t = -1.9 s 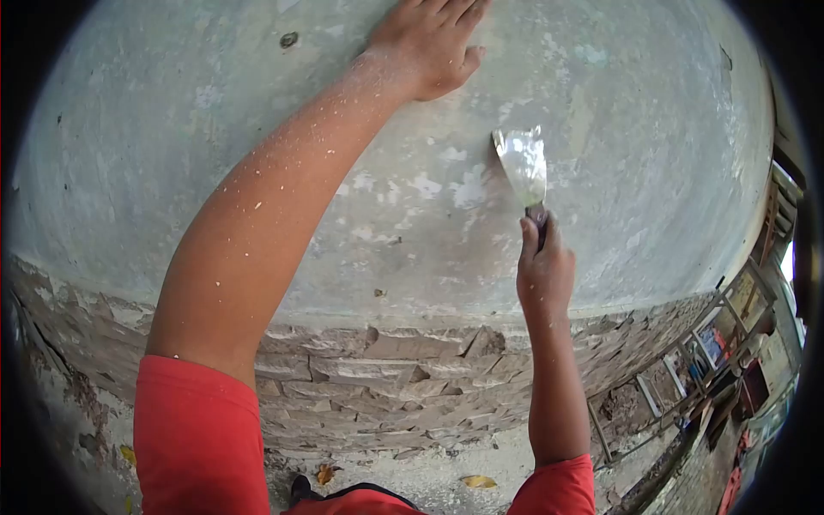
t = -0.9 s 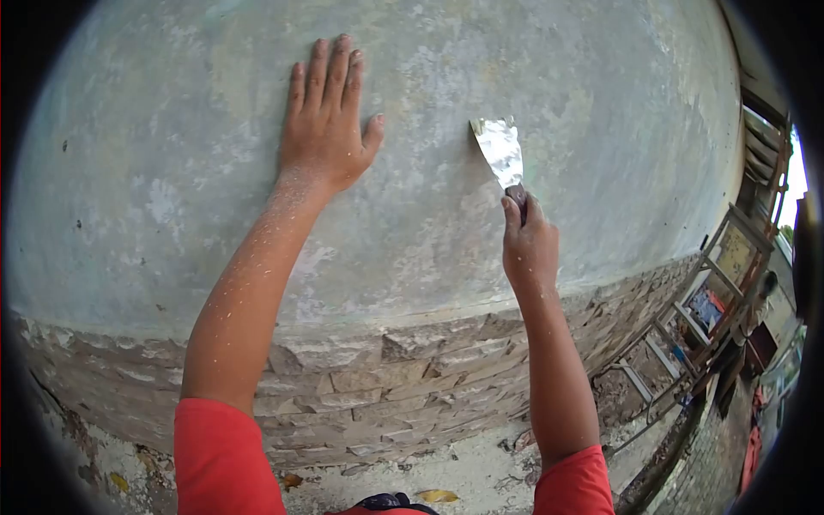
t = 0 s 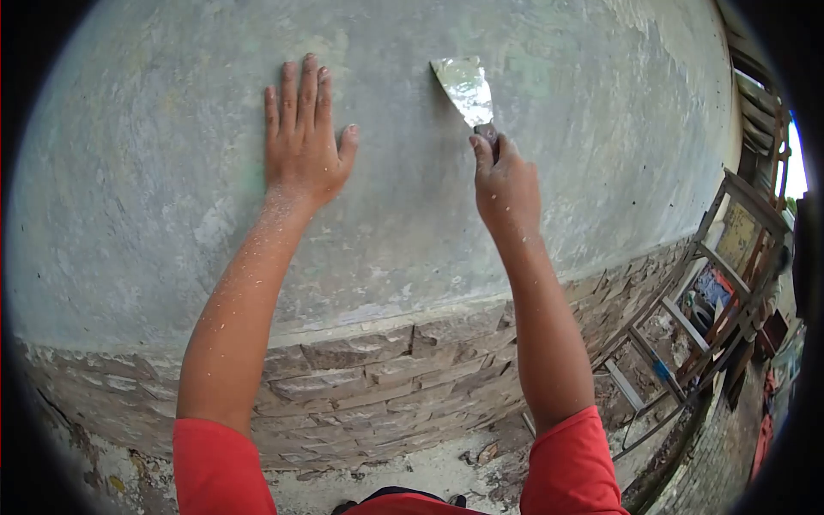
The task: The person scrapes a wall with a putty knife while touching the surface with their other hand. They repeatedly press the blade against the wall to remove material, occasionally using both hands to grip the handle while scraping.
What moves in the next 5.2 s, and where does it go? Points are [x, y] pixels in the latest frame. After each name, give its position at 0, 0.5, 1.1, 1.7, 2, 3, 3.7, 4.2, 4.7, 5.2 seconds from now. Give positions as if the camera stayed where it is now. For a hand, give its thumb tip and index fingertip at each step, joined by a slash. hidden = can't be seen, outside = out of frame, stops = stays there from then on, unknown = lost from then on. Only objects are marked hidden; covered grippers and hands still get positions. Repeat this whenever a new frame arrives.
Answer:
metal putty knife with dark red handle: [474, 108] [565, 102] [543, 201] [584, 220] [617, 138] [635, 150] [638, 151] [616, 135] [561, 178] [518, 260]
left hand: [344, 122]/[325, 68] [450, 129]/[446, 75] [491, 105]/[486, 57] [544, 128]/[545, 89] [544, 128]/[553, 89] [544, 132]/[553, 93] [536, 168]/[549, 124] [529, 178]/[534, 120] [480, 131]/[479, 66] [473, 129]/[466, 73]
right hand: [479, 138]/[490, 151] [568, 126]/[569, 135] [545, 222]/[548, 221] [588, 240]/[589, 235] [621, 156]/[615, 159] [634, 170]/[629, 177] [641, 169]/[635, 176] [621, 152]/[612, 159] [566, 202]/[565, 204] [518, 283]/[520, 281]

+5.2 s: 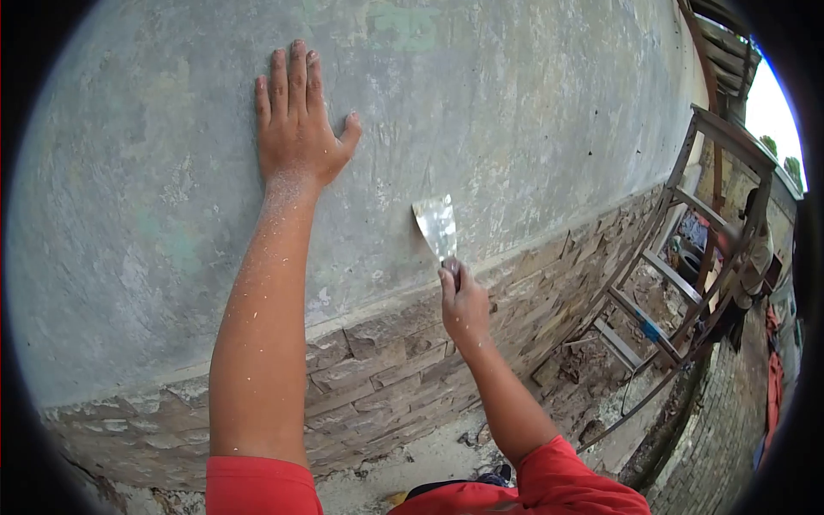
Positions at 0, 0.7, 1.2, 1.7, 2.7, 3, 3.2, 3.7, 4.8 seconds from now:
metal putty knife with dark red handle: [443, 242] [507, 206] [523, 179] [491, 161] [382, 185] [345, 137] [337, 104] [357, 154] [147, 304]
left hand: [344, 109]/[313, 51] [496, 248]/[477, 243] [534, 211]/[537, 222] [504, 192]/[509, 207] [411, 229]/[405, 245] [359, 178]/[326, 197] [354, 145]/[319, 177] [382, 195]/[345, 224] [165, 340]/[160, 360]
right hand: [444, 269]/[452, 264] [511, 227]/[499, 231] [560, 183]/[572, 165] [535, 171]/[549, 149] [525, 158]/[545, 134] [447, 102]/[469, 59] [420, 77]/[450, 37] unknown

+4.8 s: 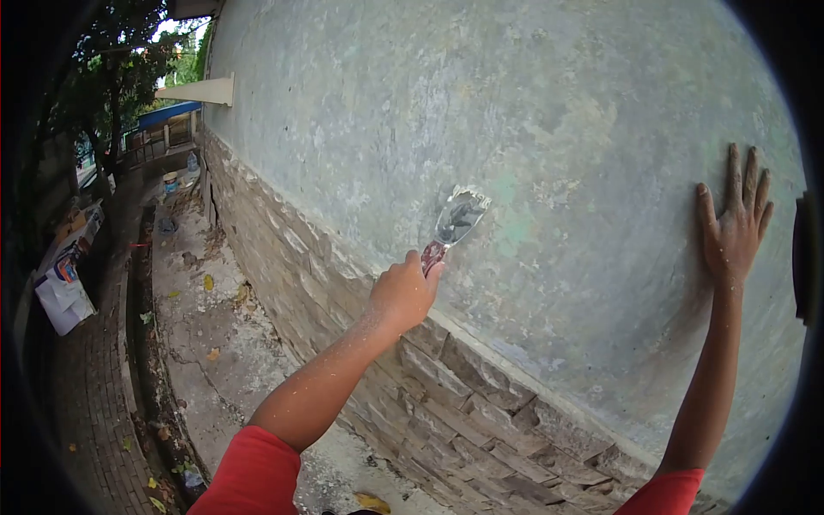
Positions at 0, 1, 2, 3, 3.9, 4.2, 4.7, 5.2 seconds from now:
metal putty knife with dark red handle: [448, 232] [332, 94] [272, 152] [266, 136] [249, 129] [245, 97] [241, 111] [244, 109]
left hand: [437, 266]/[412, 268] [327, 111]/[320, 124] [265, 164]/[262, 170] [260, 144]/[261, 150] [246, 134]/[245, 143] [244, 103]/[244, 112] [238, 116]/[237, 125] [241, 114]/[240, 124]
right hand: [707, 182]/[735, 148] [468, 74]/[463, 30] [302, 108]/[307, 85] [277, 115]/[287, 95] [261, 106]/[263, 94] [262, 105]/[264, 93] [257, 100]/[258, 88] [257, 100]/[258, 88]

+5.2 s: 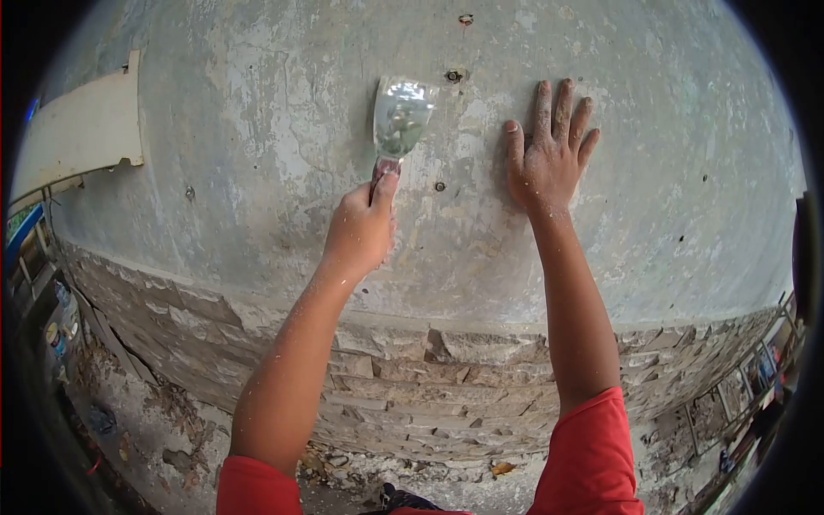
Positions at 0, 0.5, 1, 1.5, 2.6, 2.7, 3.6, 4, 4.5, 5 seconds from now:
metal putty knife with dark red handle: [394, 144] [398, 91] [311, 183] [259, 144] [215, 235] [218, 243] [256, 230] [241, 208] [242, 171] [232, 112]
left hand: [392, 172]/[389, 215] [380, 114]/[357, 158] [304, 208]/[305, 248] [255, 168]/[268, 207] [206, 256]/[218, 271] [208, 267]/[219, 275] [211, 183]/[191, 132] [211, 183]/[191, 134] [210, 185]/[194, 131] [214, 156]/[190, 104]

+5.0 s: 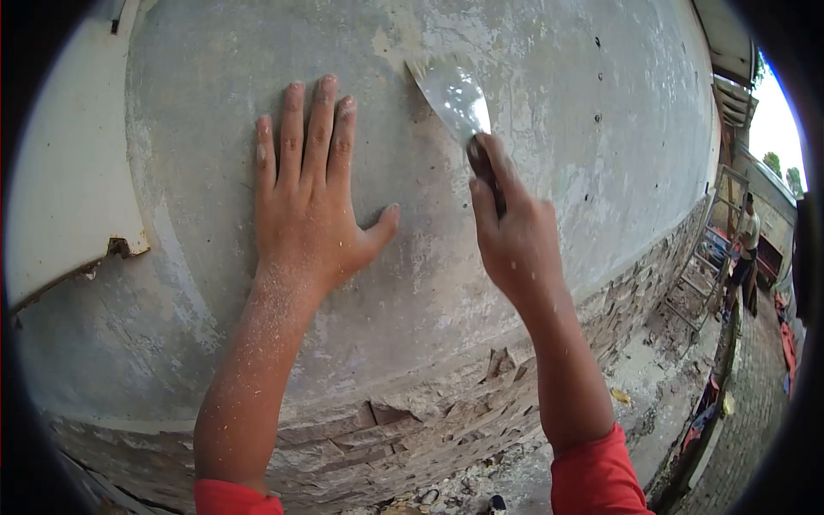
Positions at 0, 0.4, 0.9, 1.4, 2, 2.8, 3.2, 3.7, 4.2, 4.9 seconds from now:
metal putty knife with dark red handle: [469, 126] [539, 247] [614, 192] [632, 209] [660, 147] [674, 170] [672, 204] [678, 208] [685, 210] [690, 195]
left hand: [375, 198]/[348, 97] [439, 142]/[433, 64] [549, 130]/[558, 82] [618, 147]/[628, 112] [635, 121]/[647, 102] [657, 151]/[665, 135] [676, 151]/[681, 134] [675, 160]/[687, 150] unknown
right hand: [477, 186]/[488, 135] [542, 289]/[554, 247] [617, 222]/[618, 199] [633, 236]/[637, 215] [661, 169]/[661, 153] [675, 187]/[675, 176] [674, 218]/[675, 207] [681, 220]/[682, 210] [687, 219]/[688, 211] [693, 205]/[692, 198]

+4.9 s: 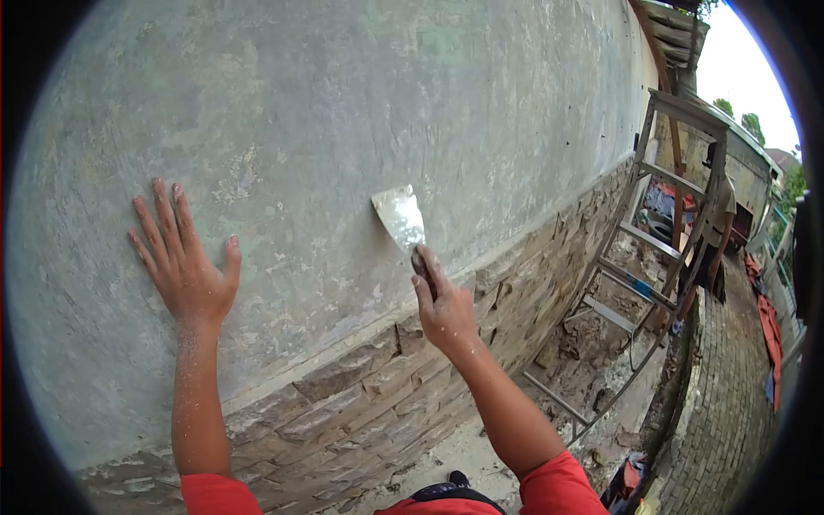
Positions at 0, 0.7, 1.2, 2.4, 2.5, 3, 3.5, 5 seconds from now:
metal putty knife with dark red handle: [409, 238] [508, 61] [523, 66] [509, 20] [505, 9] [530, 1] [539, 10] [566, 3]
right hand: [417, 280]/[424, 247] [517, 90]/[518, 80] [538, 90]/[532, 79] [521, 41]/[512, 27] [519, 32]/[510, 19] [535, 15]/outside [548, 25]/[543, 15] [574, 20]/[564, 16]

